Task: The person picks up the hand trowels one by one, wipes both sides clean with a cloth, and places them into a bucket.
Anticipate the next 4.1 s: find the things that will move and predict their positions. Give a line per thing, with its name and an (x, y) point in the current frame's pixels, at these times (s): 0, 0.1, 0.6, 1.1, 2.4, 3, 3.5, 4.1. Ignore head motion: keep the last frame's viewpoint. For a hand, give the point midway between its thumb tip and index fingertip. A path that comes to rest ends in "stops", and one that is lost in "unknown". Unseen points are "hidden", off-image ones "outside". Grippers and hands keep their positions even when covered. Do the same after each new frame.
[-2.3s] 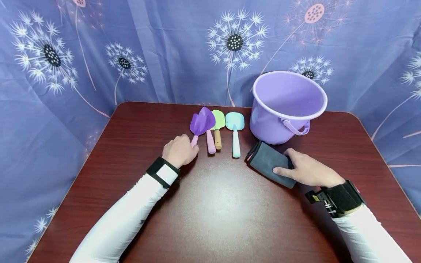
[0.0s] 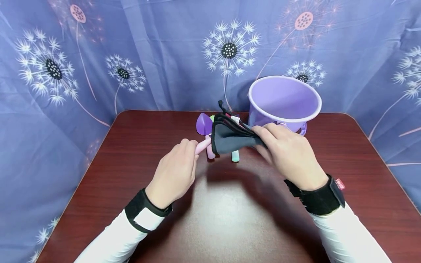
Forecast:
purple square trowel with pink handle: (209, 141) (208, 144) (206, 154) (208, 152) (216, 145) (208, 153) stops
folded dark gray cloth: (234, 137) (232, 139) (227, 148) (223, 150) (239, 136) (231, 141) (227, 135) (229, 137)
left hand: (198, 154) (200, 155) (207, 158) (204, 159) (204, 155) stops
right hand: (258, 136) (255, 137) (247, 141) (247, 141) (262, 134) (249, 141) (243, 141) (248, 139)

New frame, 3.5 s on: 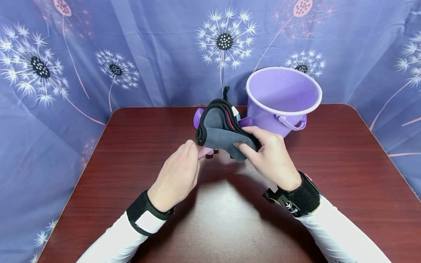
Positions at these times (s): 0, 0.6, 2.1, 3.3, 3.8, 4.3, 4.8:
purple square trowel with pink handle: (210, 149) (207, 150) (213, 149) (214, 151) (211, 152) (205, 147) (213, 141)
folded dark gray cloth: (224, 131) (226, 133) (234, 143) (223, 135) (220, 135) (228, 131) (239, 127)
right hand: (240, 137) (245, 135) (257, 131) (234, 144) (236, 142) (249, 134) (263, 125)

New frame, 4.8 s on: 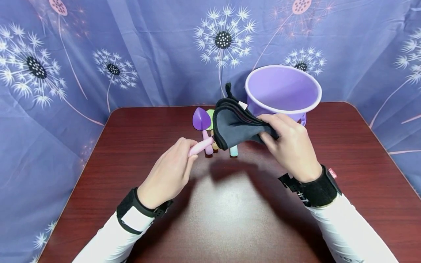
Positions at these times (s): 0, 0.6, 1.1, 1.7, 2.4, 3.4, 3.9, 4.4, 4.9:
purple square trowel with pink handle: (212, 140) (211, 150) (208, 155) (216, 150) (211, 146) (210, 135) (216, 142) (221, 148) (213, 155)
folded dark gray cloth: (238, 126) (231, 139) (222, 140) (220, 132) (227, 128) (259, 105) (252, 108) (237, 118) (222, 134)
left hand: (200, 152) (206, 158) (207, 162) (210, 152) (203, 153) (195, 150) (204, 156) (208, 161) (207, 166)
right hand: (262, 124) (255, 130) (245, 135) (236, 140) (247, 134) (279, 114) (276, 115) (260, 126) (245, 138)

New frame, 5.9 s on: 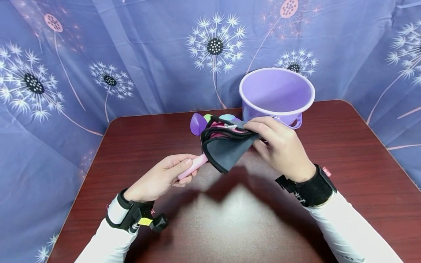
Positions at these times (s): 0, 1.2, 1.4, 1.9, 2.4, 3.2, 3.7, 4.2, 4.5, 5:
purple square trowel with pink handle: (206, 157) (214, 148) (214, 148) (209, 152) (205, 145) (206, 153) (213, 146) (212, 144) (210, 141) (198, 151)
folded dark gray cloth: (228, 145) (238, 116) (232, 121) (219, 131) (212, 145) (228, 139) (239, 122) (242, 116) (238, 115) (220, 134)
right hand: (252, 130) (256, 127) (250, 131) (240, 140) (234, 145) (253, 130) (261, 122) (264, 119) (258, 124) (241, 138)

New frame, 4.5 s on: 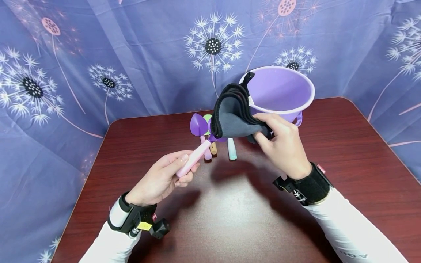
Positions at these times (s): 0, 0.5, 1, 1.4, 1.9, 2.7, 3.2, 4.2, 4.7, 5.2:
purple square trowel with pink handle: (209, 142) (197, 152) (200, 141) (203, 137) (207, 138) (209, 142) (211, 142) (211, 141) (210, 140) (207, 142)
folded dark gray cloth: (237, 115) (219, 134) (214, 141) (219, 152) (235, 144) (244, 139) (235, 146) (217, 151) (219, 140) (235, 124)
right hand: (257, 124) (240, 137) (235, 142) (241, 140) (252, 130) (261, 122) (250, 130) (230, 151) (231, 147) (246, 134)

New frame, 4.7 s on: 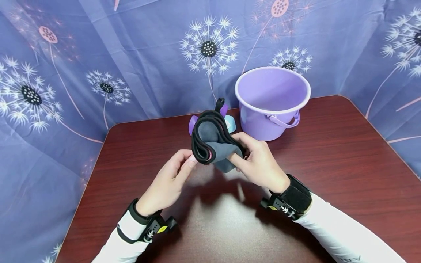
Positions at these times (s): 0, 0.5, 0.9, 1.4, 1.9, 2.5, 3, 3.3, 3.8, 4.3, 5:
purple square trowel with pink handle: (207, 142) (204, 144) (202, 145) (193, 147) (182, 142) (176, 118) (196, 95) (215, 87) (245, 85) (257, 93) (258, 105)
folded dark gray cloth: (216, 142) (231, 125) (239, 116) (244, 111) (242, 113) (236, 131) (234, 148) (235, 157) (231, 169) (226, 174) (226, 176)
left hand: (200, 160) (194, 160) (188, 160) (178, 160) (168, 155) (161, 133) (182, 107) (201, 97) (230, 89) (250, 89) (256, 101)
right hand: (228, 148) (242, 135) (251, 127) (253, 123) (252, 124) (253, 139) (253, 152) (254, 160) (251, 169) (246, 172) (245, 173)

